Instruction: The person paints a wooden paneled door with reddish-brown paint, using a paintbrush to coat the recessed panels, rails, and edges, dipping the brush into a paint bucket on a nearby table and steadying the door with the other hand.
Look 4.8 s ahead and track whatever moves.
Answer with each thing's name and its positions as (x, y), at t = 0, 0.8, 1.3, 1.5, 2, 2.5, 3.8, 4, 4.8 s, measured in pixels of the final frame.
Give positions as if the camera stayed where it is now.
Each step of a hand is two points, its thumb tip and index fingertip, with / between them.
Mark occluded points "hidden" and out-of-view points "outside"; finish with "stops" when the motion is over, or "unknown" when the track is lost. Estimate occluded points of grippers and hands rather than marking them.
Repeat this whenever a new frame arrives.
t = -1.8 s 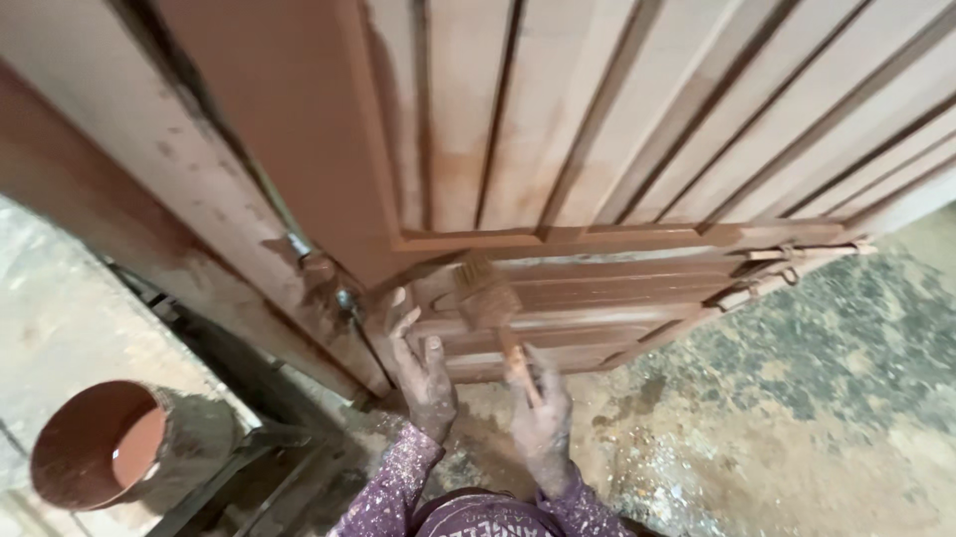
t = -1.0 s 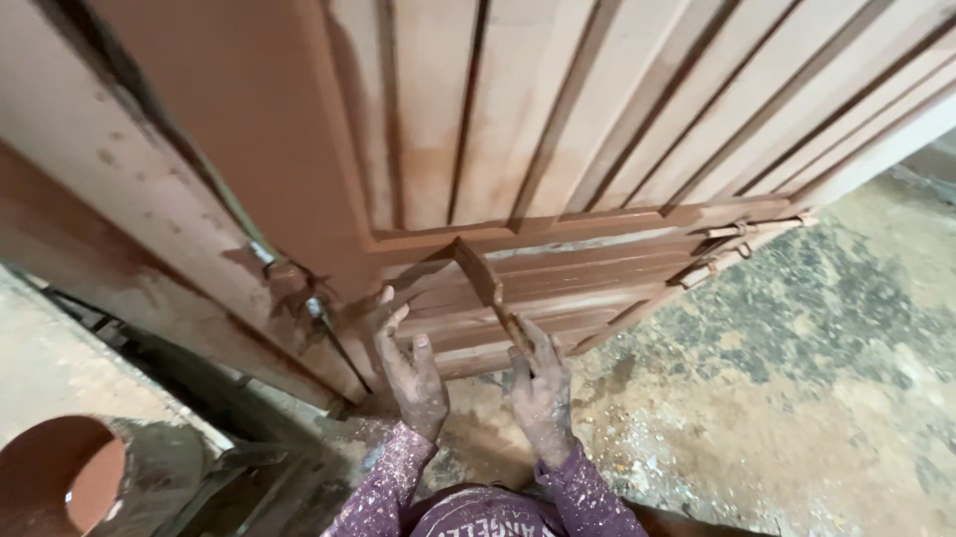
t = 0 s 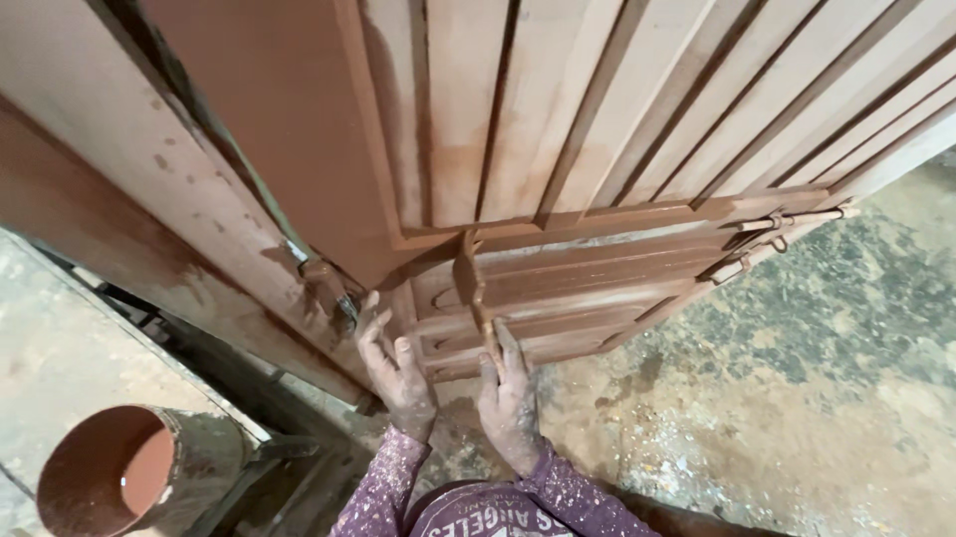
wooden-handled paintbrush: (475, 295) (590, 285) (661, 273) (607, 277) (469, 294) (579, 281) (679, 265) (710, 266) (686, 259)
left hand: (403, 337)/(388, 312) (491, 328)/(477, 297) (508, 326)/(494, 301) (481, 327)/(466, 301) (410, 339)/(398, 316) (534, 324)/(504, 284) (610, 357)/(579, 308) (610, 351)/(582, 303) (654, 338)/(621, 301)
right hand: (489, 358)/(499, 324) (604, 338)/(627, 320) (656, 330)/(676, 306) (608, 335)/(623, 310) (489, 364)/(497, 323) (599, 341)/(609, 311) (689, 329)/(708, 300) (707, 322)/(722, 300) (688, 314)/(698, 287)

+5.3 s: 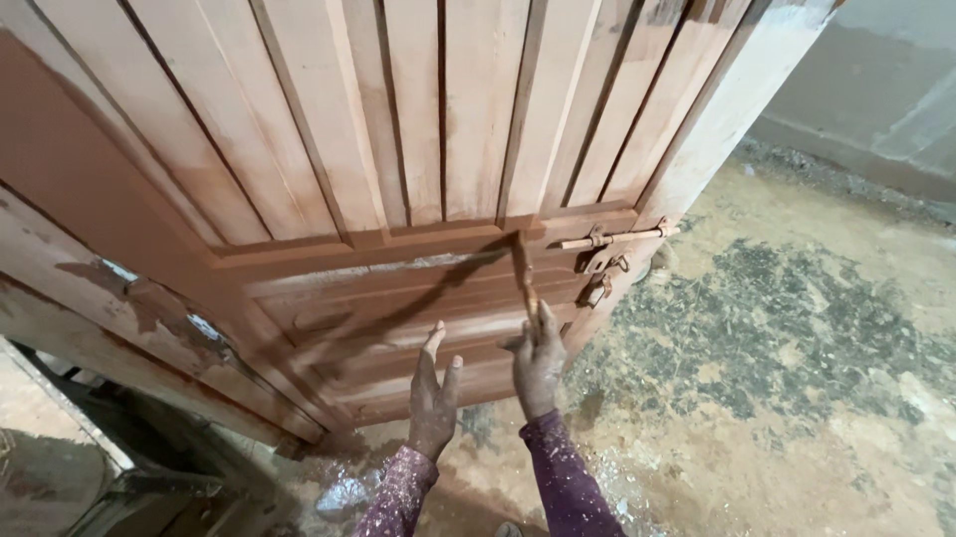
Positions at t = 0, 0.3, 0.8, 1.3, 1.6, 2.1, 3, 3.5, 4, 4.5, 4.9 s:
wooden-handled paintbrush: (524, 277) (535, 277) (491, 289) (318, 308) (373, 301) (369, 298) (250, 341) (275, 335) (296, 328) (261, 331) (281, 317)
left hand: (457, 360)/(441, 329) (448, 365)/(431, 334) (369, 362)/(363, 335) (223, 367)/(235, 336) (216, 365)/(226, 338) (228, 373)/(234, 351) (274, 377)/(283, 371) (248, 358)/(262, 365) (207, 342)/(227, 346) (170, 341)/(186, 345) (163, 346)/(182, 348)
right hand: (526, 330)/(540, 302) (537, 323)/(553, 297) (482, 339)/(496, 310) (333, 356)/(343, 323) (366, 355)/(386, 327) (358, 356)/(381, 324) (281, 403)/(281, 368) (275, 385)/(289, 358) (288, 375)/(313, 347) (260, 376)/(282, 347) (265, 367)/(292, 338)

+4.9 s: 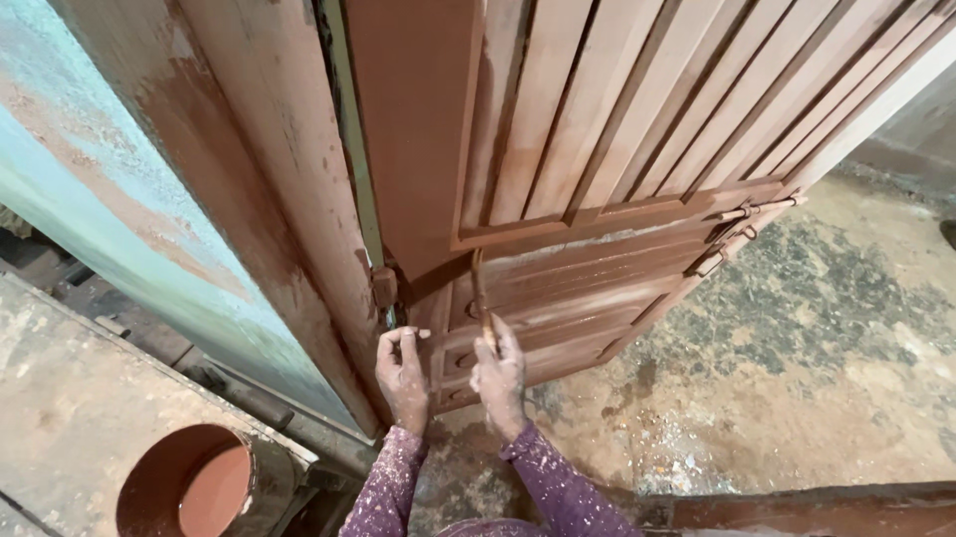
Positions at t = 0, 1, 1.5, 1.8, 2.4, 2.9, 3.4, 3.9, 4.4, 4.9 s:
wooden-handled paintbrush: (481, 298) (489, 302) (474, 302) (495, 301) (515, 300) (477, 300) (525, 296) (456, 306) (541, 287) (481, 304)
left hand: (406, 329)/(415, 332) (465, 333)/(437, 304) (474, 362)/(425, 310) (475, 366)/(426, 315) (475, 374)/(430, 315) (460, 377)/(415, 321) (462, 358)/(423, 313) (449, 361)/(413, 323) (456, 357)/(422, 322) (483, 349)/(453, 313)
right hand: (478, 346)/(489, 318) (493, 341)/(499, 320) (486, 342)/(491, 319) (495, 341)/(503, 316) (520, 337)/(525, 310) (476, 337)/(482, 310) (526, 330)/(531, 305) (462, 344)/(466, 317) (534, 324)/(544, 299) (510, 343)/(509, 316)

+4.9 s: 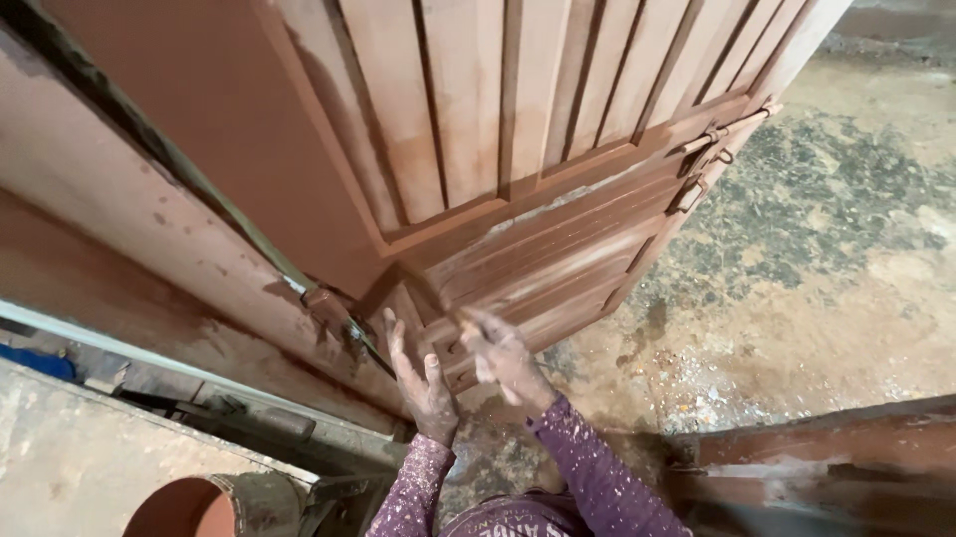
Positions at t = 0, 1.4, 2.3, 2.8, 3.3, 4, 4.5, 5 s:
wooden-handled paintbrush: (436, 298) (382, 325) (483, 266) (564, 242) (409, 313) (385, 338) (431, 308) (571, 248)
left hand: (432, 353)/(399, 319) (361, 376)/(327, 344) (438, 354)/(393, 317) (479, 336)/(435, 305) (406, 357)/(369, 325) (357, 377)/(333, 331) (380, 366)/(354, 327) (436, 352)/(399, 320)
right hand: (473, 333)/(470, 304) (402, 364)/(403, 332) (493, 307)/(496, 278) (563, 280)/(570, 254) (432, 352)/(426, 325) (408, 370)/(406, 339) (448, 346)/(452, 312) (564, 284)/(577, 257)

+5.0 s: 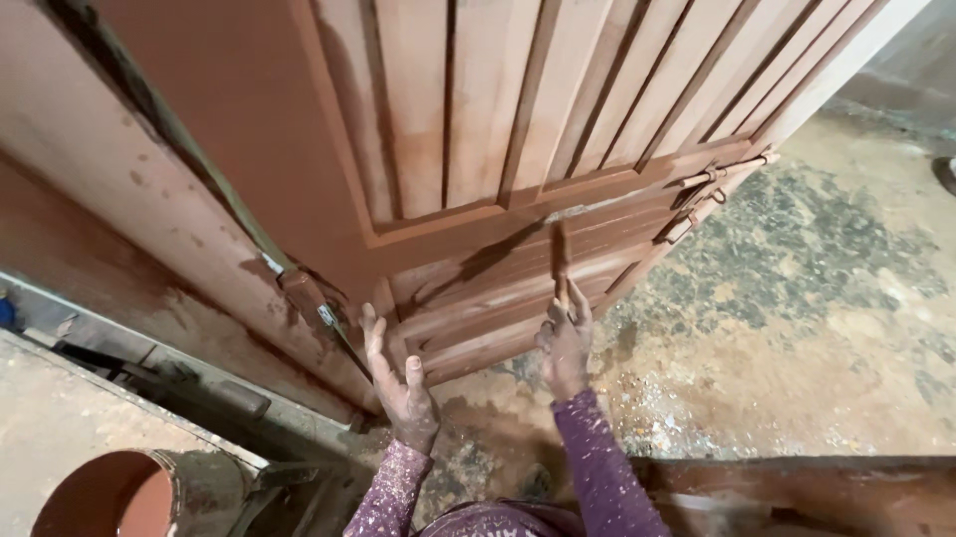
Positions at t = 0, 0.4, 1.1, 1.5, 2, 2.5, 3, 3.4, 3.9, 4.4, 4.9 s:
wooden-handled paintbrush: (560, 265) (426, 307) (503, 276) (551, 255) (401, 306) (435, 282) (550, 263) (554, 255) (555, 252) (413, 301) (500, 276)
left hand: (413, 355)/(379, 316) (459, 345)/(424, 306) (471, 344)/(433, 309) (422, 357)/(381, 322) (319, 371)/(284, 336) (330, 366)/(294, 329) (384, 369)/(336, 333) (437, 363)/(388, 326) (427, 337)/(385, 310) (365, 375)/(322, 347) (345, 397)/(301, 359)
right hand: (549, 300)/(565, 275) (475, 337)/(467, 310) (518, 320)/(516, 285) (548, 299)/(556, 268) (428, 355)/(431, 318) (434, 337)/(446, 305) (562, 299)/(563, 271) (563, 301)/(564, 275) (569, 300)/(569, 270) (434, 349)/(439, 312) (503, 324)/(512, 290)

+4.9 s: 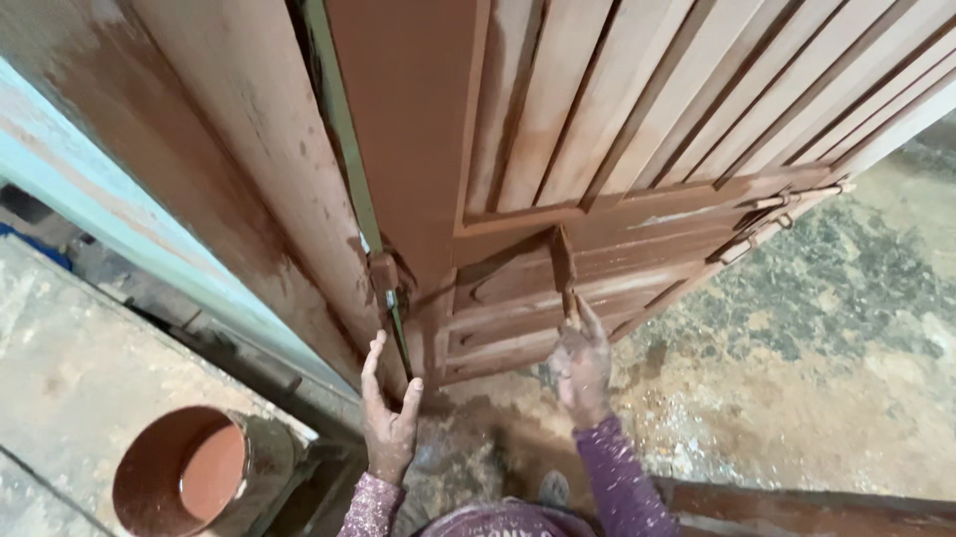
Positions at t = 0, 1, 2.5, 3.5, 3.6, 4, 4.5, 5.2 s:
wooden-handled paintbrush: (566, 279) (623, 256) (485, 290) (444, 262) (445, 210) (441, 169) (462, 260) (448, 323)
left hand: (418, 380)/(378, 338) (531, 341)/(494, 303) (383, 350)/(363, 321) (369, 358)/(353, 324) (382, 343)/(368, 317) (384, 349)/(380, 314) (352, 361)/(355, 328) (365, 370)/(362, 331)
right hand: (566, 325)/(575, 294) (619, 304)/(626, 281) (493, 341)/(499, 307) (454, 324)/(456, 285) (450, 273)/(458, 230) (455, 257)/(465, 213) (470, 312)/(472, 286) (460, 351)/(460, 324)

